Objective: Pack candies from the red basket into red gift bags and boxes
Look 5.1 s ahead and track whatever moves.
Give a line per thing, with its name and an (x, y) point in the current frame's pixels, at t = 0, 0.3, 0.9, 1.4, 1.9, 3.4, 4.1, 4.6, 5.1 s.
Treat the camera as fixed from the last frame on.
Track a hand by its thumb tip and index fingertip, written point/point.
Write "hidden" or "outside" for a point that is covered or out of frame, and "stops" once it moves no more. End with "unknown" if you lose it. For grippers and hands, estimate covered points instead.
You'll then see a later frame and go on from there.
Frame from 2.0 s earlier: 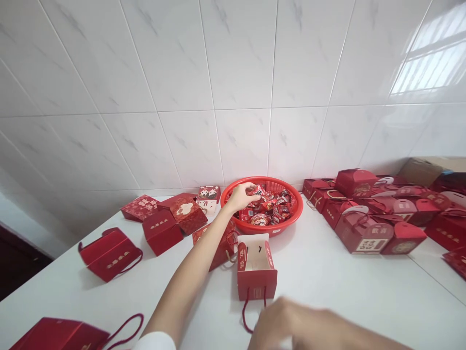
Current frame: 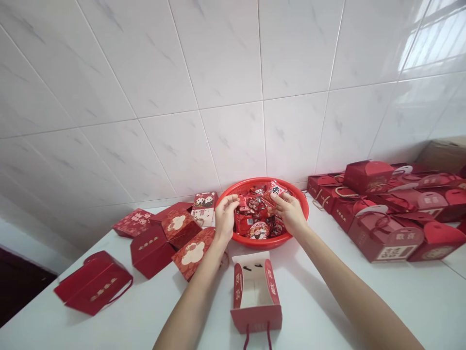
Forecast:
handful of red wrapped candies: (276, 192) (282, 188) (280, 192) (283, 191) (264, 203) (291, 190) (274, 195) (278, 194) (280, 193)
left hand: (238, 201)/(238, 198) (256, 215)/(258, 206) (270, 219)/(272, 205) (258, 199)/(254, 209) (247, 191)/(251, 200) (274, 207)/(274, 214) (259, 191)/(260, 192) (260, 194)/(259, 198) (251, 206)/(259, 200)
right hand: (270, 193)/(272, 195) (276, 189)/(275, 188) (275, 191)/(275, 192) (278, 191)/(280, 195) (264, 204)/(262, 204) (285, 191)/(287, 192) (270, 197)/(269, 194) (276, 195)/(278, 196) (278, 192)/(279, 195)

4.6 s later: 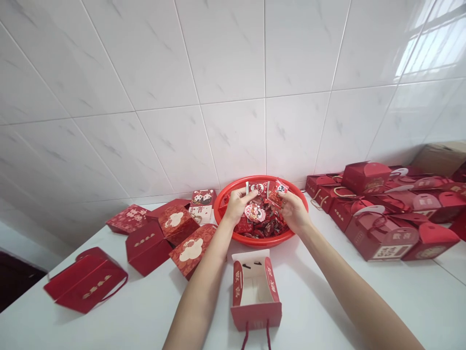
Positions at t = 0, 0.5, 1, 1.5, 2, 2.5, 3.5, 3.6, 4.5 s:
left hand: (260, 191)/(259, 195) (251, 203)/(258, 197) (256, 223)/(260, 205) (264, 229)/(269, 218) (261, 213)/(267, 207) (255, 191)/(257, 186) (267, 223)/(275, 219) (264, 234)/(279, 232) (260, 194)/(264, 194)

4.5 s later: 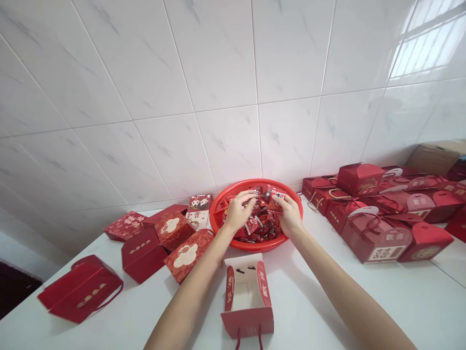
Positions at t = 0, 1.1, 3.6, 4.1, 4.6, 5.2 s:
red gift box with rope handle: (248, 300) (248, 300) (258, 287) (258, 288) (262, 286) (266, 284)
handful of red wrapped candies: (275, 199) (276, 197) (256, 255) (247, 282) (247, 282) hidden
left hand: (254, 198)/(258, 198) (262, 226)/(264, 228) (238, 268)/(241, 267) (239, 267)/(246, 262) (224, 273)/(243, 269) (258, 295)/(255, 265)
right hand: (271, 194)/(272, 193) (274, 193)/(277, 193) (243, 246)/(255, 250) (256, 262)/(259, 270) unknown

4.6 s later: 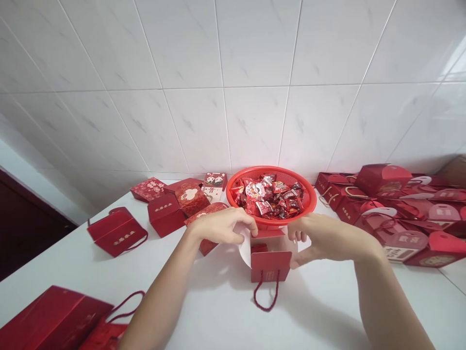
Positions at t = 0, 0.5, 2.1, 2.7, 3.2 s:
red gift box with rope handle: (269, 257) (272, 256) (252, 255) (249, 253) (265, 248)
left hand: (239, 239)/(255, 238) (268, 260)/(266, 238) (262, 248)/(246, 241) (260, 243)/(250, 232) (277, 249)/(287, 197)

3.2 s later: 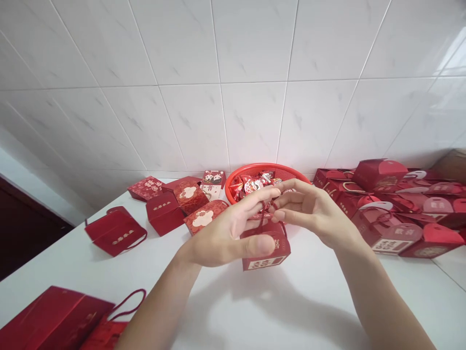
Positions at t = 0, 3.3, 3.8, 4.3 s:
red gift box with rope handle: (264, 244) hidden outside outside
red gift box with round gold emblem: (165, 213) (168, 215) (201, 217) (269, 221)
left hand: (277, 244)/(286, 193) (181, 197)/(160, 190) unknown
right hand: (273, 214)/(271, 195) (280, 225)/(272, 219) (253, 232)/(246, 220) (299, 196)/(284, 181)

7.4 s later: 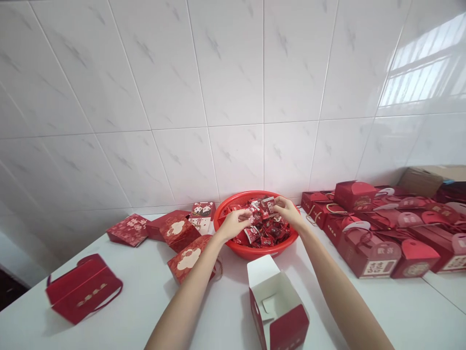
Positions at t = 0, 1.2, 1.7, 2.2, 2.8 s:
handful of red wrapped candies: (269, 205) (277, 199) (284, 200) stops
left hand: (251, 222)/(255, 216) (276, 206)/(275, 203) (271, 207)/(267, 216) (271, 237)/(273, 232) (272, 214)/(270, 214)
right hand: (272, 208)/(272, 206) (278, 199)/(280, 199) stops

